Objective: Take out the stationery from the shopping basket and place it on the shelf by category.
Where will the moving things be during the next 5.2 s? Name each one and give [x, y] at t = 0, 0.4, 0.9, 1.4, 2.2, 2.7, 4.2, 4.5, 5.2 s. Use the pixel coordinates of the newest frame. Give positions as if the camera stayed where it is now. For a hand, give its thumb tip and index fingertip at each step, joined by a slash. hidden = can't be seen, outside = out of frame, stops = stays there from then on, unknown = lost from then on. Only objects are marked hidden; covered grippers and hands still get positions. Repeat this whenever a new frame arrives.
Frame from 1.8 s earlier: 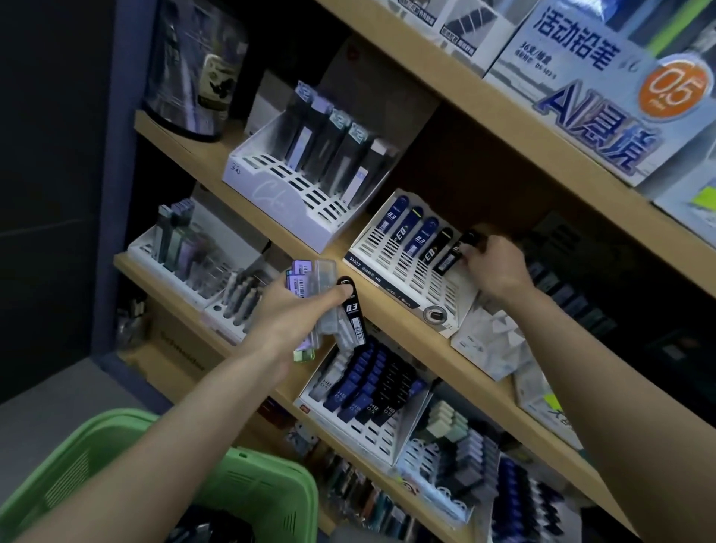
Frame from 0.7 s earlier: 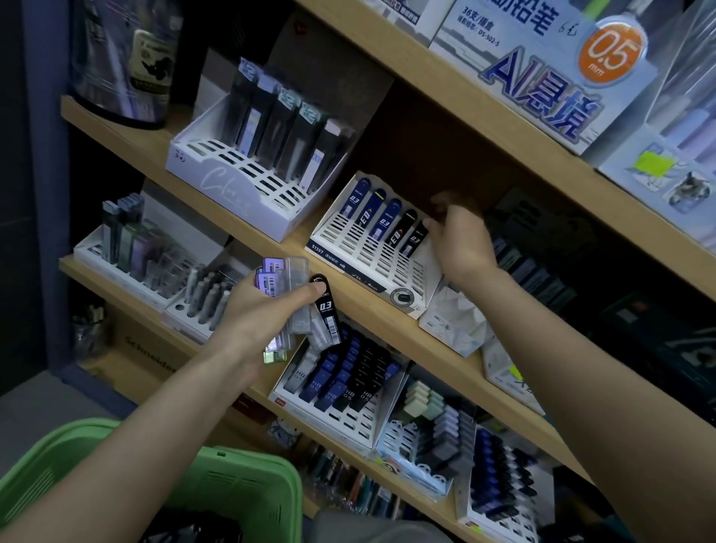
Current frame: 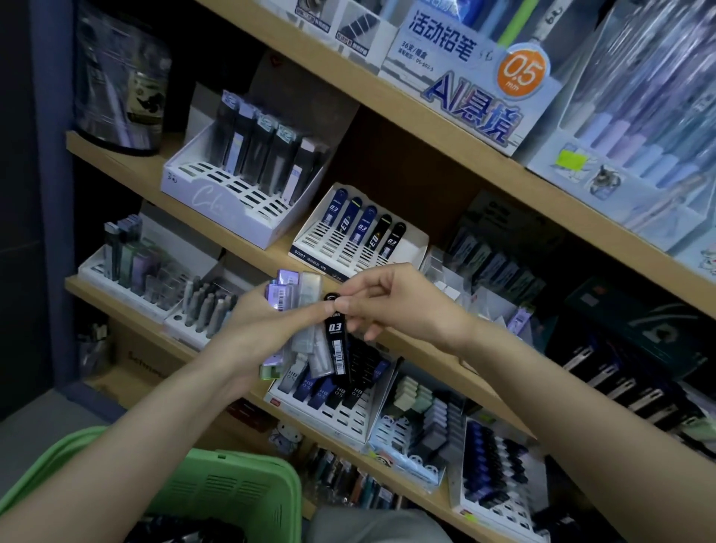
black lead refill case: [337, 336] [404, 235] [408, 247] stops
clear lead refill case: [320, 352] [359, 318] [366, 311] [363, 311] [364, 296] [389, 296] [437, 293] [435, 294] [466, 275]
clear lead refill case: [308, 308] [341, 281] [350, 279] [347, 278] [339, 267] [338, 275] [406, 306] [408, 309] [391, 341]
purple-labelled green lead case: [279, 313] [314, 289] [324, 286] [321, 286] [314, 284] [310, 294] [375, 319] [377, 322] [370, 333]
left hand: [338, 302]/[325, 302] [370, 273]/[355, 277] [375, 272]/[362, 275] [372, 273]/[362, 271] [362, 258]/[353, 265] [360, 263]/[350, 268] [428, 297]/[417, 296] [432, 298]/[418, 300] [417, 292]/[402, 314]
right hand: [337, 306]/[331, 304] [419, 220]/[413, 208] [419, 227]/[414, 219] [417, 233]/[416, 225] [372, 246]/[362, 248] [380, 295]/[377, 289] [426, 274]/[427, 269] [426, 276]/[433, 264] [475, 251]/[472, 247]

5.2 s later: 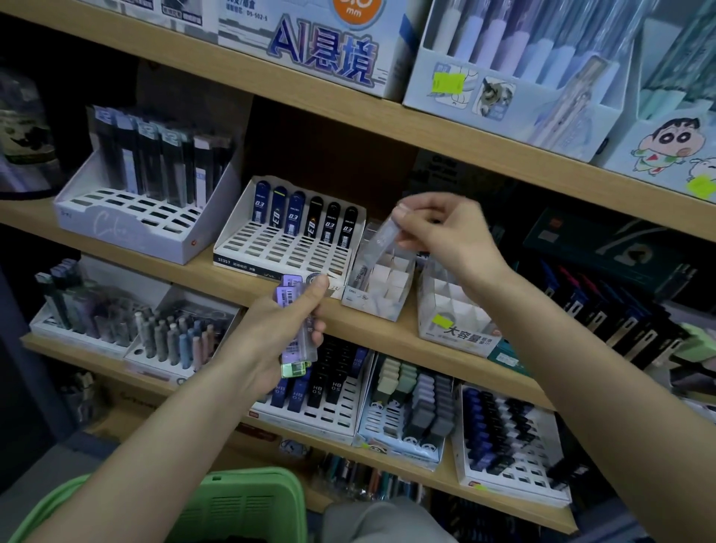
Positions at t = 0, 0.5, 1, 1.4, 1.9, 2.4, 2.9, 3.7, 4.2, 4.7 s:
clear lead refill case: [379, 243] [364, 265] [366, 257] stops
clear lead refill case: [308, 334] [309, 335] [303, 330] [309, 332] [375, 265] [367, 266] [362, 273] stops
purple-labelled green lead case: [291, 329] [290, 329] [278, 334] [281, 341] [274, 350] [278, 348] [304, 342] [356, 308] [493, 264] [483, 276]
purple-labelled green lead case: hidden hidden hidden hidden hidden hidden [283, 343] [328, 360] [365, 363] [374, 361]
left hand: [332, 274]/[328, 300] [331, 279]/[326, 301] [299, 269]/[312, 291] [310, 280]/[322, 298] [314, 298]/[303, 317] [276, 321]/[278, 319] [309, 313]/[316, 320] [342, 301]/[358, 317] [382, 325]/[389, 344] [395, 325]/[400, 337]
right hand: [395, 213]/[394, 210] [356, 246]/[369, 238] [330, 272]/[335, 273] [294, 340]/[298, 327] [357, 277]/[374, 236] [378, 235]/[364, 231] [354, 255]/[355, 241] [378, 313]/[386, 301] [508, 249]/[511, 238] [498, 263]/[486, 261]

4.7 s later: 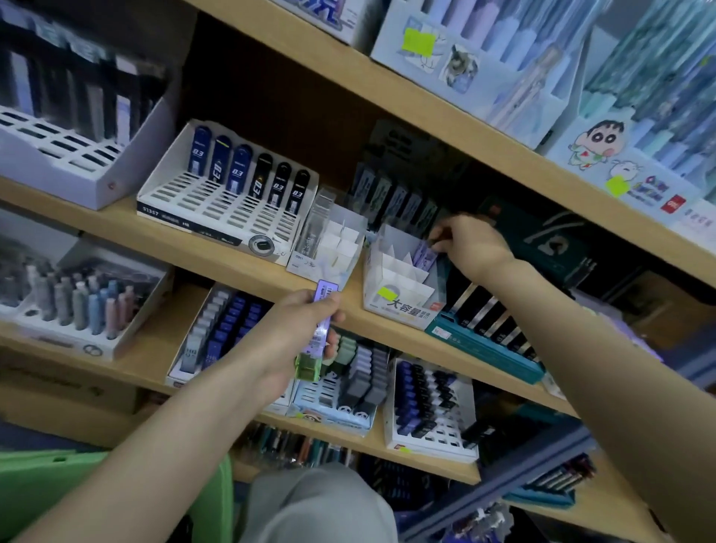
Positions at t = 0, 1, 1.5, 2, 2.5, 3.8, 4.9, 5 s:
purple-labelled green lead case: [318, 328] [314, 310] [359, 285] [422, 250] [435, 253] [420, 256] stops
blue-labelled green lead case: hidden hidden [333, 328] [335, 332] [337, 327] [377, 317] [432, 253] [429, 258]
left hand: [341, 293]/[346, 306] [312, 278]/[327, 290] [333, 282]/[361, 283] [341, 311]/[353, 318] [353, 309]/[357, 306] [378, 310]/[363, 297] [423, 312]/[420, 282] [423, 312]/[422, 281]
right hand: [442, 243]/[431, 240] [332, 313]/[336, 309] [347, 316]/[352, 318] [443, 243]/[443, 241] [447, 240]/[443, 237] [381, 317]/[379, 316] [438, 242]/[437, 236] [432, 246]/[430, 240]

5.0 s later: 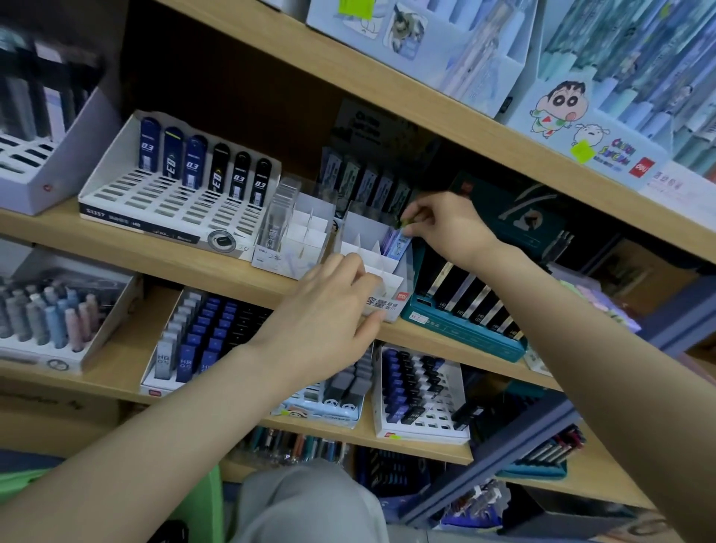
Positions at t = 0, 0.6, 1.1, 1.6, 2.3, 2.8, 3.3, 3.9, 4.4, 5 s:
left hand: [392, 298]/[392, 266] [391, 304]/[392, 264] [166, 430]/[153, 416] outside outside outside outside outside outside outside
right hand: [404, 230]/[402, 224] [406, 221]/[402, 217] [244, 340]/[253, 325] outside outside outside outside outside outside outside

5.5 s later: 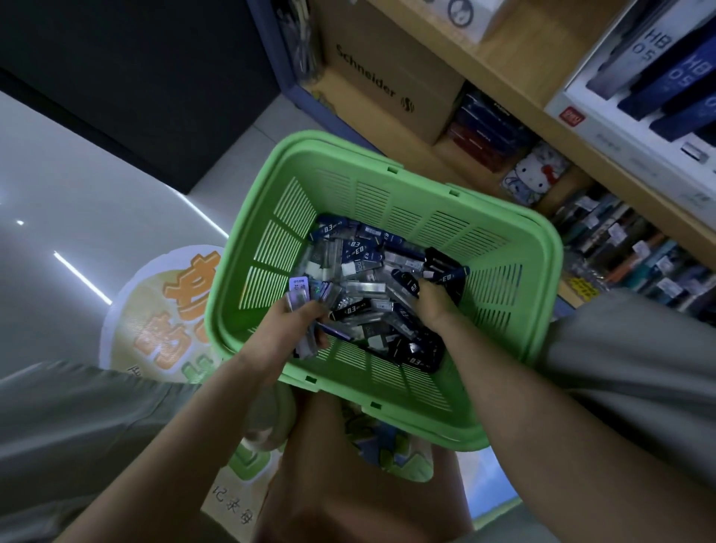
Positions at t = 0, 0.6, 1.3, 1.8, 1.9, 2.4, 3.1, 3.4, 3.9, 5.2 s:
bunch of lead refill cases: [304, 312] [324, 252] [642, 174] hidden hidden hidden hidden hidden hidden hidden
black lead refill case: [407, 282] [388, 253] outside hidden hidden hidden hidden hidden hidden hidden
dark blue lead refill case: hidden [359, 240] [688, 178] hidden hidden hidden hidden hidden hidden hidden
left hand: [322, 308]/[322, 315] [362, 229]/[361, 240] outside unknown
right hand: [409, 295]/[414, 290] [361, 271]/[369, 279] outside unknown

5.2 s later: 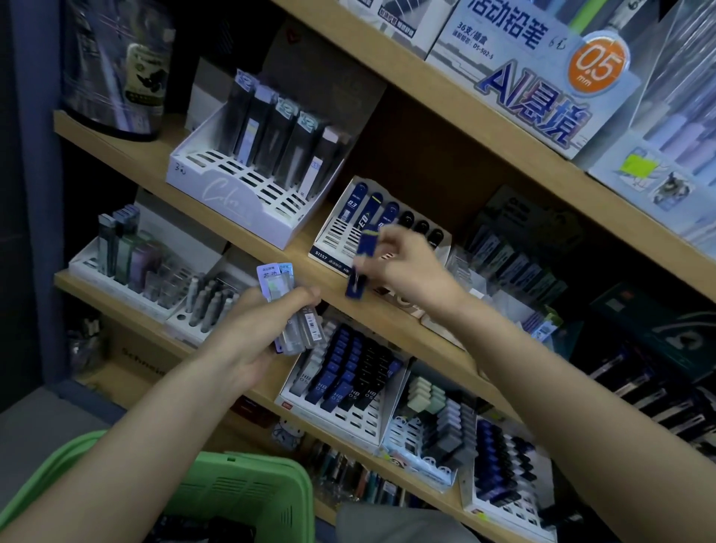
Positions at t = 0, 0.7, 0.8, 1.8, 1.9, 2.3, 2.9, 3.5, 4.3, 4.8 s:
bunch of lead refill cases: [286, 307] [279, 306] [280, 307] [268, 302] [261, 303] [258, 306] [323, 358] [363, 367] [346, 365] [335, 386]
dark blue lead refill case: [361, 264] [371, 212] stops
clear lead refill case: [311, 326] [303, 323] [304, 324] [294, 316] [294, 313] [294, 315] [463, 309] [465, 295] stops
clear lead refill case: hidden hidden hidden hidden hidden [273, 306] [328, 369] [367, 380] [368, 388] [368, 371]
left hand: [322, 290]/[317, 291] [314, 286]/[309, 288] [314, 287]/[309, 289] [301, 279]/[294, 282] [296, 274]/[292, 281] [299, 280]/[300, 281] [367, 334]/[360, 351] [409, 344]/[397, 354] [390, 331]/[389, 352] [361, 341]/[372, 353]
right hand: [351, 260]/[359, 248] [372, 190]/[368, 180] [373, 191]/[369, 183] [376, 203]/[375, 183] [350, 211]/[347, 204] [281, 322]/[286, 287] [457, 292]/[470, 285] [457, 285]/[466, 278] [365, 399]/[374, 371] [352, 394]/[357, 384]

